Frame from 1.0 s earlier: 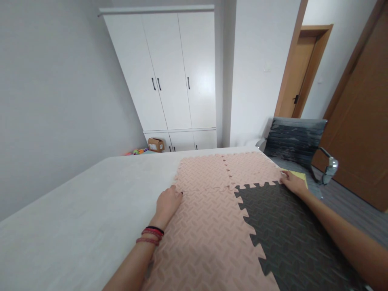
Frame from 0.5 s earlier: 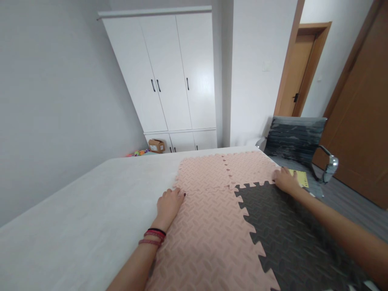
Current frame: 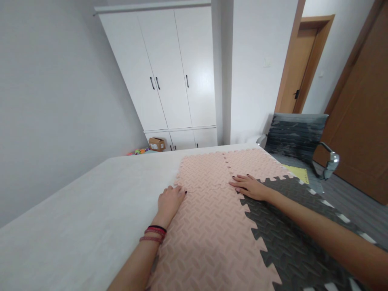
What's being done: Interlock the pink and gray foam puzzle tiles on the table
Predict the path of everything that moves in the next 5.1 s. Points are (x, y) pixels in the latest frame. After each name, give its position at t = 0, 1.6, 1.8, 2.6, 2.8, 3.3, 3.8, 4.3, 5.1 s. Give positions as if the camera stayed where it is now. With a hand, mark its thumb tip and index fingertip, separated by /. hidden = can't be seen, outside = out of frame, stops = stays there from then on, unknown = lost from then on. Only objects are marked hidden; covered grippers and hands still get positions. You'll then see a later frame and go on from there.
right hand: (237, 190)/(230, 184) (224, 156)/(222, 155) (223, 157)/(224, 155) (226, 161)/(224, 158) (226, 165)/(225, 162) (230, 169)/(228, 164) (231, 170)/(228, 168) (221, 186)/(219, 176) (222, 185)/(222, 175)

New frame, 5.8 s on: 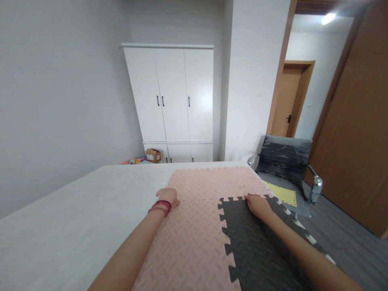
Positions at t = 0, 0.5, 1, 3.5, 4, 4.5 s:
dark gray foam puzzle tile: (267, 238) (267, 238) (267, 238) (267, 238) (261, 233) (248, 221)
pink foam puzzle tile: (236, 181) (236, 181) (236, 181) (236, 181) (236, 181) (226, 166)
left hand: (180, 198)/(177, 194) (241, 210)/(239, 202) (241, 222)/(240, 213) unknown

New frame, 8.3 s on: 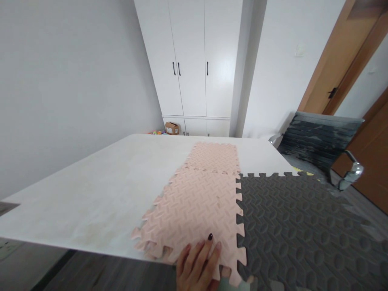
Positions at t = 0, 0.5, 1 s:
left hand: (218, 273)/(218, 249) (216, 265)/(218, 248) (194, 272)/(186, 263)

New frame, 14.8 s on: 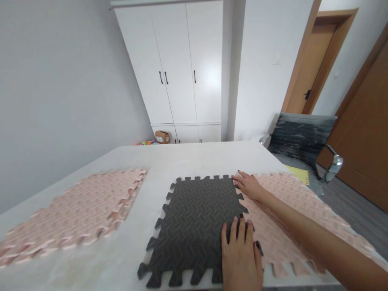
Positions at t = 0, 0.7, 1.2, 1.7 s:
pink foam puzzle tile: (82, 208) (82, 208) (146, 173) (192, 147)
left hand: (259, 243)/(254, 223) (127, 220)/(122, 216) unknown
right hand: (236, 182)/(233, 176) (237, 182)/(233, 177) (238, 182)/(234, 175) (266, 150)/(251, 154)

